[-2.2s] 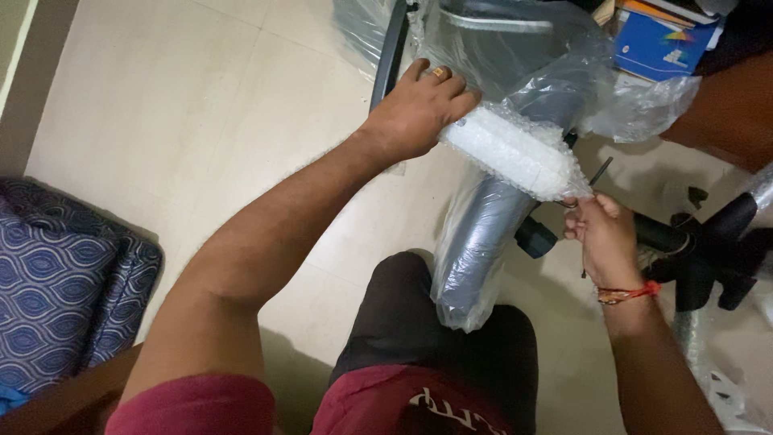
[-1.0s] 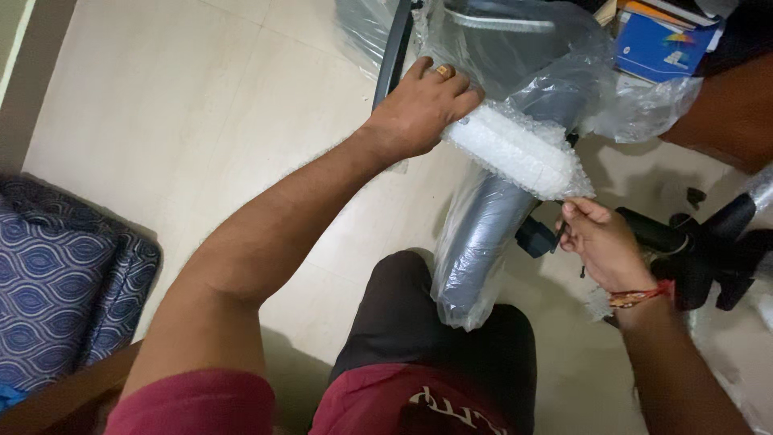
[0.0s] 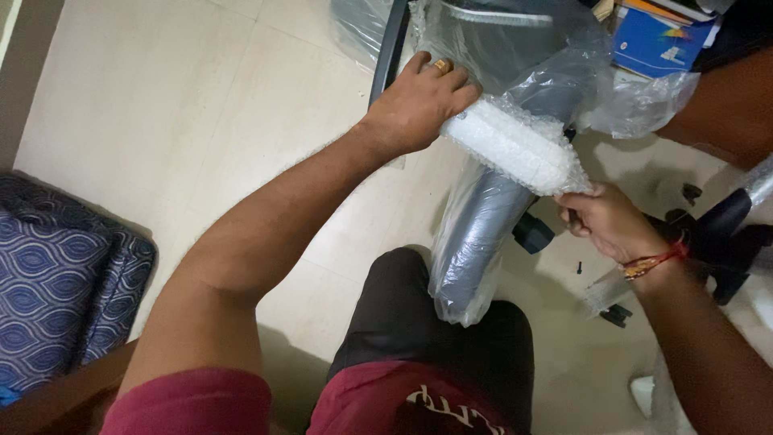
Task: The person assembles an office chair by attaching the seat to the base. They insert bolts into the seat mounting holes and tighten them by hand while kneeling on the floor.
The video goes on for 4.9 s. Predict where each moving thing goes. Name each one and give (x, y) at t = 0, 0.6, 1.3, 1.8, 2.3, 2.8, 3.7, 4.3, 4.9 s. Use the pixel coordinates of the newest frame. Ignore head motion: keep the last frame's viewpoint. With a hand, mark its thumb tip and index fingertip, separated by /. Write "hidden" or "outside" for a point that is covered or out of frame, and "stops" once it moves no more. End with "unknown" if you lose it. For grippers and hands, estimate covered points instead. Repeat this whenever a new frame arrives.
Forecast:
black hex key: (572, 219) (569, 225) (561, 202) (554, 185) (545, 179) (548, 211) hidden hidden hidden
small black bolt: hidden hidden hidden hidden hidden hidden (614, 247) (603, 236) (562, 218)
left hand: (436, 106)/(472, 88) (442, 109)/(474, 89) (439, 109)/(472, 85) (435, 116)/(473, 71) (456, 153)/(497, 89) (532, 222)/(554, 200) (566, 243)/(568, 236) (562, 238)/(568, 229) (524, 222)/(524, 212)
right hand: (561, 197)/(561, 204) (553, 201)/(554, 207) (553, 195)/(555, 188) (551, 189)/(558, 177) (547, 185)/(550, 179) (548, 217)/(547, 213) (584, 257)/(582, 245) (569, 238)/(560, 228) (538, 178)/(527, 167)

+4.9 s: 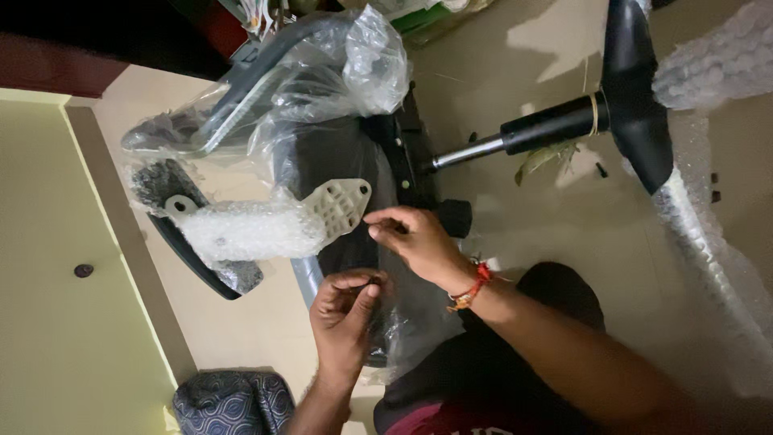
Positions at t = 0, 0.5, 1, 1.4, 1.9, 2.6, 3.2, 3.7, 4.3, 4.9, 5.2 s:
small black bolt: (376, 282) (376, 280) (388, 274) (424, 261) (521, 208) (565, 209) (537, 237) stops
left hand: (374, 289)/(366, 282) (377, 290)/(367, 284) (391, 279)/(383, 272) (418, 267)/(417, 258) (499, 263)/(480, 238) (437, 289)/(421, 240) (313, 285)/(292, 259) (314, 273)/(262, 211) (329, 257)/(272, 209) (330, 247)/(276, 206) (331, 249)/(279, 207)
right hand: (373, 232)/(369, 221) (356, 225)/(358, 217) (384, 224)/(384, 212) (427, 273)/(428, 255) (528, 215)/(529, 209) (571, 212)/(576, 208) (393, 184)/(394, 180) (385, 186)/(389, 183) (383, 183)/(388, 184) (389, 183)/(387, 192) (385, 185)/(385, 191)

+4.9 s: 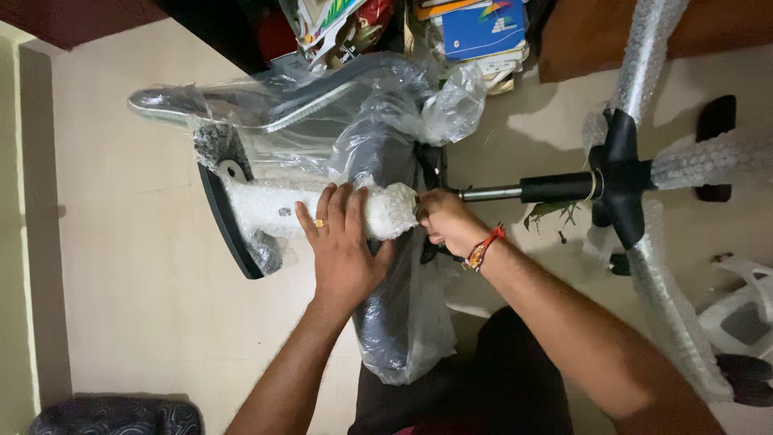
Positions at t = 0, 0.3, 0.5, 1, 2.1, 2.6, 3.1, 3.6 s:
right hand: (423, 203)/(421, 210) (418, 203)/(419, 208) (420, 197)/(418, 211) (423, 195)/(421, 209) (438, 226)/(435, 217) (438, 205)/(435, 219) (436, 195)/(437, 216) (426, 199)/(421, 214)

